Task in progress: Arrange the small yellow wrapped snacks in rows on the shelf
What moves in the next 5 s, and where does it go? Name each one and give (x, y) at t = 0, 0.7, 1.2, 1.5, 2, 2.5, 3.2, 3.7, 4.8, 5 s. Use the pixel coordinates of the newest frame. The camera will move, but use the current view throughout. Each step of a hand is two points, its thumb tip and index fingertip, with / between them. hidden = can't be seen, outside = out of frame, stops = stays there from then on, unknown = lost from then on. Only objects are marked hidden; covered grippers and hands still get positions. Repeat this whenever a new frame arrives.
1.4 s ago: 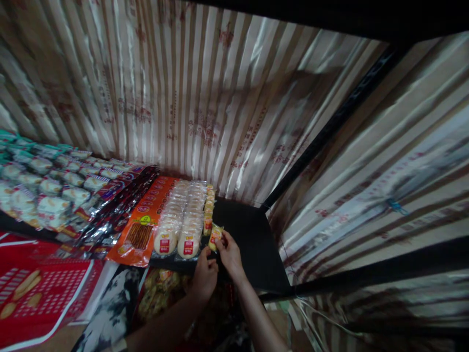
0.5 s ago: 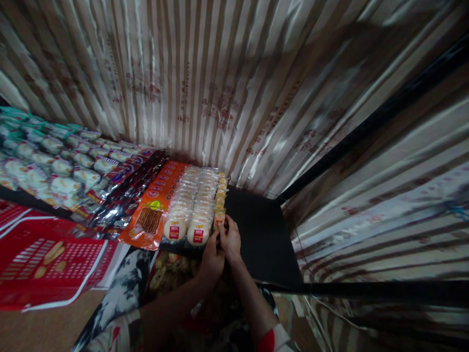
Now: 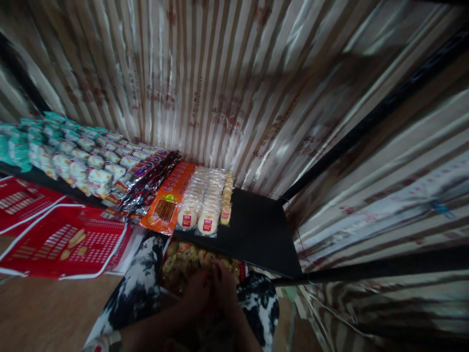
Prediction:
left hand: (207, 284)/(214, 276) (198, 316)/(208, 312) (196, 320)/(207, 318) (198, 309)/(207, 309) (161, 234)/(170, 225) (173, 213)/(174, 200) stops
right hand: (215, 266)/(211, 264) (219, 277)/(213, 274) (215, 278)/(209, 275) (213, 275)/(208, 274) (186, 231)/(183, 225) (174, 184)/(175, 173) (174, 183)/(179, 175) stops

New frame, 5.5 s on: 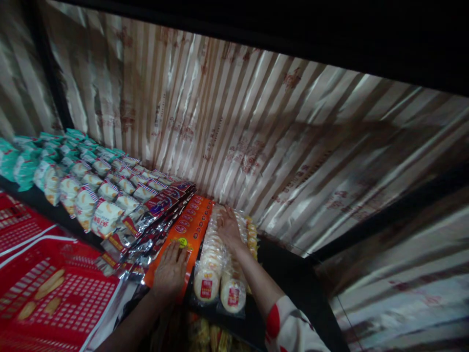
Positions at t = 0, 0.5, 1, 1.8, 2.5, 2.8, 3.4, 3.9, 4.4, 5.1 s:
small yellow wrapped snack: (253, 282) (253, 282) (253, 282) (253, 282) (253, 282) (253, 282) (253, 282) (253, 282) (253, 282) (263, 291)
clear pack of white rice crackers: (234, 268) (234, 268) (235, 261) (232, 260) (235, 254) (235, 252) (233, 251) (233, 255) stops
left hand: (185, 262)/(187, 248) (198, 263)/(200, 250) (246, 300)/(243, 274) (236, 296)/(240, 272) (241, 296)/(242, 271) (241, 296)/(242, 271) (234, 296)/(239, 269) (236, 300)/(239, 271) (241, 302)/(238, 270) (239, 303)/(239, 272)
right hand: (220, 219)/(220, 211) (226, 227)/(231, 220) (219, 229)/(228, 221) (218, 229)/(226, 220) unknown

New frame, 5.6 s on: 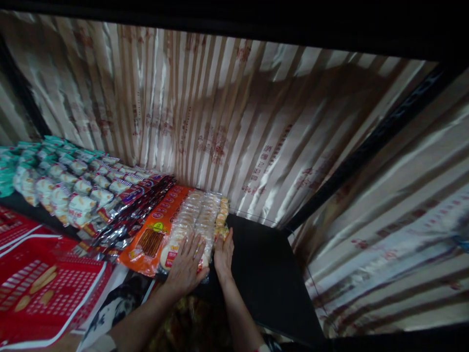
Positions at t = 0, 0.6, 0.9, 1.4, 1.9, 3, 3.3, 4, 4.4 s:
small yellow wrapped snack: (221, 238) (220, 244) (217, 243) (215, 240) (217, 238) (217, 246) stops
left hand: (206, 268)/(207, 243) (208, 269)/(208, 244) (208, 271)/(208, 245) (216, 272)/(222, 252) (218, 262)/(224, 247) (204, 287)/(213, 277) (202, 283)/(209, 272) (212, 248)/(218, 236) (219, 236)/(223, 227)
right hand: (221, 237)/(229, 230) (217, 245)/(225, 235) (222, 245)/(224, 236) (223, 244)/(225, 237) (221, 241)/(226, 233) (222, 253)/(224, 244) (222, 253)/(223, 244) (219, 250)/(225, 239) (221, 247)/(224, 237)

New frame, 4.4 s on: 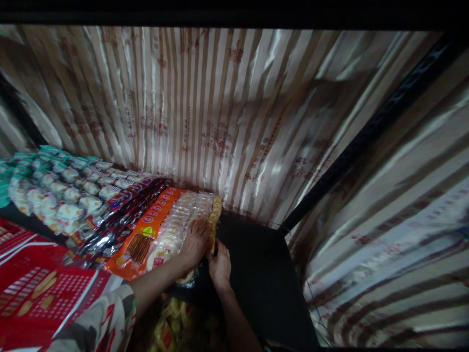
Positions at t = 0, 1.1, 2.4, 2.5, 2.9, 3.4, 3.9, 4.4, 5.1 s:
small yellow wrapped snack: (212, 246) (211, 241) (211, 236) (210, 234) (210, 235) (210, 236) (209, 240) stops
red basket of yellow snacks: (178, 326) (178, 326) (178, 326) (178, 326) (178, 326) (178, 326) (178, 326) (178, 326) (177, 341)
left hand: (208, 238)/(212, 228) (211, 219)/(214, 213) (210, 256)/(214, 245) (211, 258)/(214, 245) (211, 261)/(215, 245) (209, 260)/(213, 243) (215, 286)/(218, 275) outside outside

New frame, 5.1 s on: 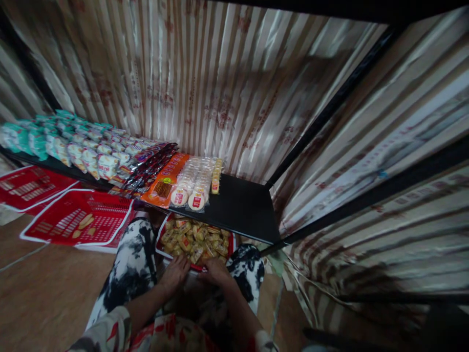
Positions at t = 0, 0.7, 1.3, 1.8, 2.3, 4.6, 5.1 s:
red basket of yellow snacks: (196, 243) (198, 247) (213, 252) (214, 252) (215, 252) stops
left hand: (184, 273)/(191, 265) (189, 269)/(191, 268) (205, 281)/(206, 281) (207, 284)/(207, 280) (210, 282)/(208, 280) (216, 233)/(222, 233) (210, 243)/(214, 236)
right hand: (201, 278)/(200, 269) (207, 273)/(203, 268) (222, 283)/(218, 278) (221, 284)/(217, 277) (216, 283)/(216, 278) unknown

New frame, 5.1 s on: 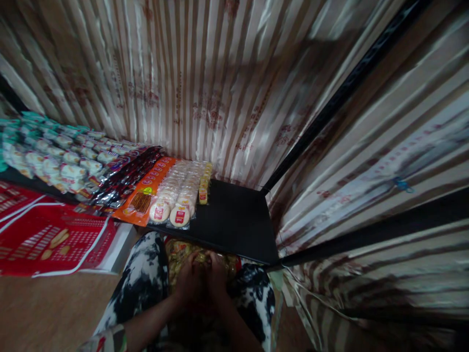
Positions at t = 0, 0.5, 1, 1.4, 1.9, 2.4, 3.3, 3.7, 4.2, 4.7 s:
small yellow wrapped snack: (204, 261) (212, 239) (224, 206) (226, 189) (221, 175) (217, 173) stops
small yellow wrapped snack: hidden hidden hidden hidden hidden hidden hidden hidden (206, 266) (213, 256)
left hand: (195, 263)/(200, 254) (206, 242)/(204, 231) (219, 212)/(219, 206) (222, 202)/(224, 194) (223, 183)/(223, 180) (219, 181)/(219, 179) (222, 215)/(224, 207) (201, 270)/(207, 261) (202, 268)/(208, 264) (205, 257)/(205, 248)
right hand: (206, 260)/(204, 256) (215, 240)/(214, 234) (224, 214)/(224, 211) (226, 195)/(226, 193) (223, 181)/(223, 178) (220, 180)/(220, 179) (223, 207)/(221, 204) (212, 265)/(207, 258) (206, 266)/(206, 258) (219, 257)/(218, 245)

